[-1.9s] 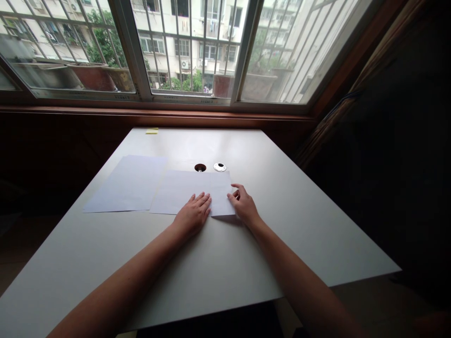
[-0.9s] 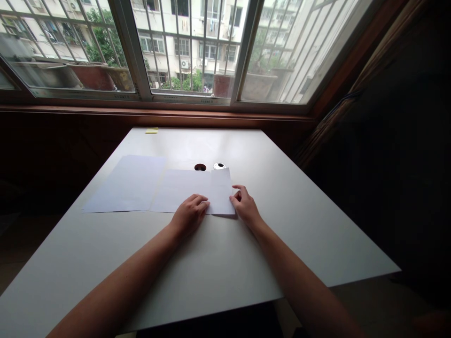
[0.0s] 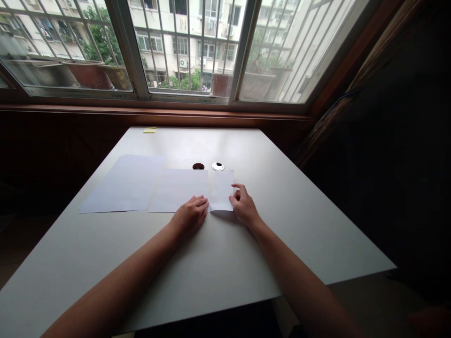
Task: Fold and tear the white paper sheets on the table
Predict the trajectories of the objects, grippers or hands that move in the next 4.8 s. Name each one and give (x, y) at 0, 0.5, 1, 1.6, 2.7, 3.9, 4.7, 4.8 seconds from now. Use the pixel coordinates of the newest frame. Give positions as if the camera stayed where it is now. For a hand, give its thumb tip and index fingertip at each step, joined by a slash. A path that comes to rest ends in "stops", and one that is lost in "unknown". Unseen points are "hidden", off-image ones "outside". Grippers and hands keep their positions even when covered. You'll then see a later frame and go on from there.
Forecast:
left hand: (206, 210)/(212, 206) (206, 210)/(212, 208) (208, 210)/(214, 209) (208, 210)/(214, 208) (208, 211)/(212, 210) (206, 211)/(210, 197) (206, 218)/(212, 200) (207, 218)/(212, 201)
right hand: (233, 197)/(232, 187) (231, 195)/(232, 187) (232, 198)/(230, 190) (233, 198)/(232, 190) (236, 199)/(235, 191) (235, 196)/(231, 194) (217, 211)/(210, 207) (217, 211)/(210, 207)

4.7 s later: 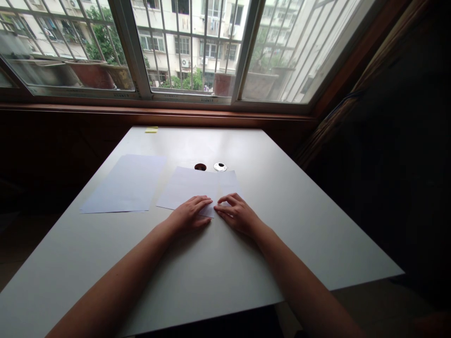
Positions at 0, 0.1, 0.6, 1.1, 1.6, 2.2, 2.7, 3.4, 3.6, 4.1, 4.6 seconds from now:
left hand: (209, 219)/(214, 202) (209, 220)/(215, 202) (206, 218)/(213, 202) (203, 212)/(210, 194) (204, 213)/(209, 195) (197, 212)/(210, 203) (201, 210)/(210, 206) (207, 210)/(215, 207) stops
right hand: (220, 213)/(213, 209) (220, 213)/(212, 209) (220, 213)/(209, 208) (220, 214)/(213, 203) (213, 216)/(209, 199) (218, 213)/(215, 204) (219, 210)/(216, 211) (218, 210)/(217, 214) (219, 208)/(219, 213) (219, 209)/(215, 208) (219, 210)/(215, 210)

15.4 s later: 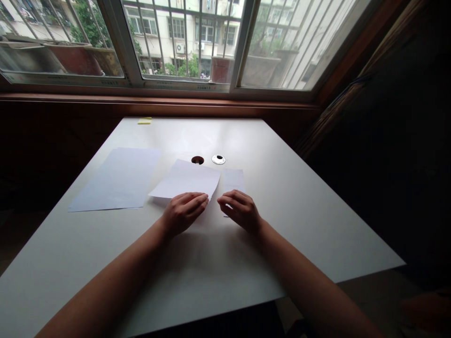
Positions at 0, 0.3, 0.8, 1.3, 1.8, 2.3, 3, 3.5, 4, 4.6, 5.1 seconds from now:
large white paper piece: (188, 180) (189, 181) (190, 181) (190, 182) (189, 180) (190, 181) (190, 182) (187, 183) (182, 182) (181, 182) (181, 187)
left hand: (203, 206)/(211, 203) (205, 207)/(213, 205) (206, 209)/(215, 205) (206, 208)/(214, 205) (204, 206)/(211, 204) (205, 207)/(213, 205) (206, 207)/(213, 205) (209, 214)/(213, 205) (198, 202)/(203, 190) stops
right hand: (222, 204)/(218, 203) (218, 206)/(214, 204) (217, 206)/(213, 205) (217, 207)/(212, 205) (221, 204)/(217, 203) (218, 206)/(213, 204) (218, 207)/(212, 206) (239, 185)/(234, 181) (228, 196)/(221, 193) (219, 208)/(213, 206) (221, 200)/(215, 197)

